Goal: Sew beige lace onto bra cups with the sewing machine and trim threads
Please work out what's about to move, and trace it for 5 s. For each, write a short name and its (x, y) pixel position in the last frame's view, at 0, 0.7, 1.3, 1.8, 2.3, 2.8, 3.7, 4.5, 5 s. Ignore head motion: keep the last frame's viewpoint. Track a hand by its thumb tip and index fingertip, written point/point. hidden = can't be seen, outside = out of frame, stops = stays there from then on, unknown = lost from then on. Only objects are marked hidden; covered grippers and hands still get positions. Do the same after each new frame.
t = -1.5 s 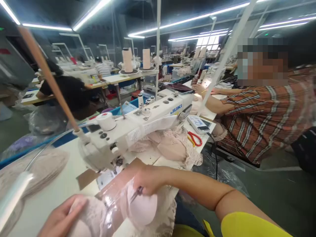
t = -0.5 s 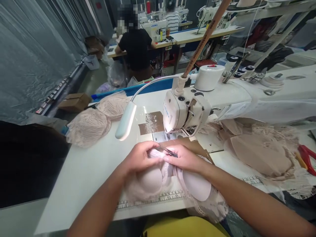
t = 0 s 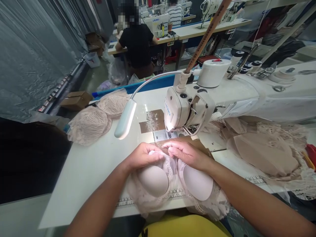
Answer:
beige lace-covered padded bra cup: (153, 181) (155, 182) (156, 183) (159, 180) (155, 175) (156, 174) (157, 178) stops
black thread snips: (167, 151) (163, 152) (162, 153) (169, 152) (167, 149) (162, 146) (168, 152) (168, 141) (168, 151)
left hand: (164, 156)/(164, 159) (166, 157)/(156, 163) (165, 159)/(153, 161) (156, 166)/(157, 161) (155, 154)/(155, 152) (161, 151)/(160, 154) (165, 154)/(160, 157) (161, 156)/(160, 157) (162, 154)/(161, 158)
right hand: (168, 149)/(163, 149) (166, 154)/(165, 155) (163, 154)/(162, 155) (163, 156)/(164, 156) (161, 152)/(163, 154) (167, 147)/(160, 145) (163, 157)/(161, 149) (169, 144)/(167, 145) (166, 153)/(164, 153)

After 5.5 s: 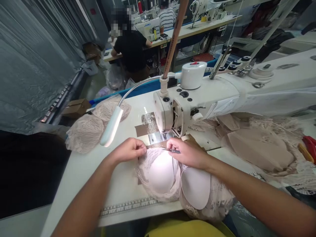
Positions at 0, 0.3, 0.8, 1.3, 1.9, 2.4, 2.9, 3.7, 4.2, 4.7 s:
beige lace-covered padded bra cup: (160, 173) (161, 169) (158, 154) (157, 152) (154, 149) (151, 144) (149, 141) (80, 132) (84, 136) (84, 136)
beige lace-covered padded bra cup: (200, 190) (200, 190) (200, 190) (200, 190) (200, 190) (200, 190) (198, 189) (97, 107) (112, 110) (112, 110)
black thread snips: (172, 151) (175, 149) (173, 153) (172, 152) (171, 153) (169, 153) (207, 165) hidden hidden (270, 151)
left hand: (148, 149)/(145, 155) (156, 147)/(156, 143) (159, 151)/(164, 144) (164, 148)/(164, 144) (160, 147)/(163, 143) (161, 146)/(165, 144) (157, 145)/(159, 139) (62, 137)/(65, 133) (99, 141)/(90, 130) (170, 202)/(169, 179)
right hand: (169, 152)/(169, 152) (176, 150)/(165, 143) (177, 152)/(172, 150) (174, 151)/(172, 148) (175, 151)/(168, 144) (175, 151)/(167, 143) (201, 167)/(203, 165) (101, 120)/(94, 117) (140, 150)/(129, 149) (265, 152)/(262, 141)

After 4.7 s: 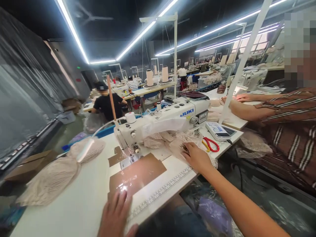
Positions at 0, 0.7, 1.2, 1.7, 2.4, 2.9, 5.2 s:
black thread snips: (186, 149) (194, 149) (181, 155) hidden hidden (150, 168) (165, 160)
beige lace and mesh cup piece: hidden (181, 142) (166, 181) (121, 221) (113, 234) (116, 230) outside
beige lace and mesh cup piece: hidden hidden hidden hidden (109, 194) (107, 184) (73, 203)
left hand: (140, 220)/(137, 196) (174, 173)/(178, 170) (160, 197)/(163, 212) (91, 206)/(99, 205) (111, 211)/(118, 191) (115, 211)/(118, 184) unknown
right hand: (183, 151)/(182, 145) (187, 147)/(190, 150) (175, 152)/(171, 157) (151, 149)/(148, 148) (117, 195)/(116, 199) (137, 173)/(136, 172) outside

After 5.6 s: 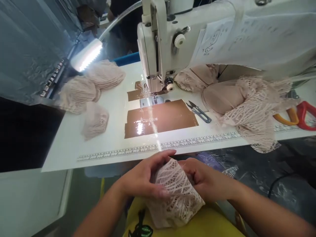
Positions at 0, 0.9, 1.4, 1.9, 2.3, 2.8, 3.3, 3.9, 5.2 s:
beige lace and mesh cup piece: (174, 194) (153, 175) (150, 183) (148, 149) (148, 159) (141, 141) (140, 137) (142, 126) (106, 104)
left hand: (172, 196)/(176, 154) (146, 159)/(147, 167) (128, 152)/(133, 167) (149, 165)/(152, 151) (126, 174)/(128, 141) (136, 143)/(139, 132) (138, 122)/(138, 129) (140, 111)/(140, 116) (95, 91)/(93, 89)
right hand: (177, 204)/(171, 197) (165, 168)/(161, 182) (162, 169)/(166, 173) (159, 145)/(158, 148) (146, 158)/(151, 156) (143, 132)/(148, 136) (143, 123)/(143, 119) (146, 110)/(147, 116) (164, 120)/(163, 124)

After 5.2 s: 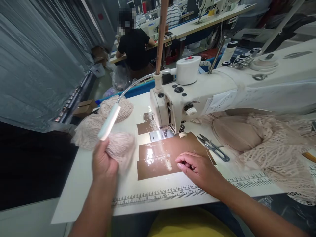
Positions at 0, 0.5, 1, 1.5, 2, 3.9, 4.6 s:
beige lace and mesh cup piece: (120, 148) (151, 148) (152, 152) (152, 147) (153, 145) (107, 163) (107, 165)
beige lace and mesh cup piece: (108, 159) (108, 159) (108, 159) (108, 159) (108, 159) hidden (174, 198)
left hand: (110, 137)/(109, 135) (175, 154)/(172, 154) (166, 146)/(170, 141) (164, 142)/(167, 142) (162, 142)/(165, 134) (133, 188)/(127, 162) outside/(174, 202)
right hand: (180, 163)/(178, 167) (180, 148)/(174, 152) (176, 147)/(169, 146) (177, 146)/(167, 139) (175, 145)/(166, 140) unknown

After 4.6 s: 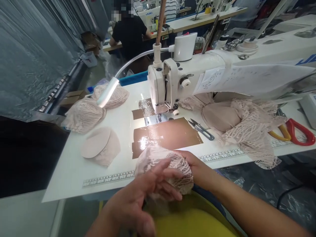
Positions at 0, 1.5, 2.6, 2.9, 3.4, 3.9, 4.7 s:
beige lace and mesh cup piece: (165, 171) (167, 172) (165, 172) (163, 168) (161, 165) (139, 133) (148, 133)
left hand: (151, 229)/(166, 164) (150, 187)/(149, 158) (156, 152)/(157, 156) (156, 145)/(152, 154) (156, 140)/(154, 147) (148, 126)/(148, 131) (158, 125)/(160, 127)
right hand: (168, 170)/(169, 172) (167, 165)/(166, 164) (160, 149)/(161, 151) (159, 143)/(156, 145) (159, 136)/(161, 141) (171, 126)/(166, 130) (169, 128)/(161, 124)

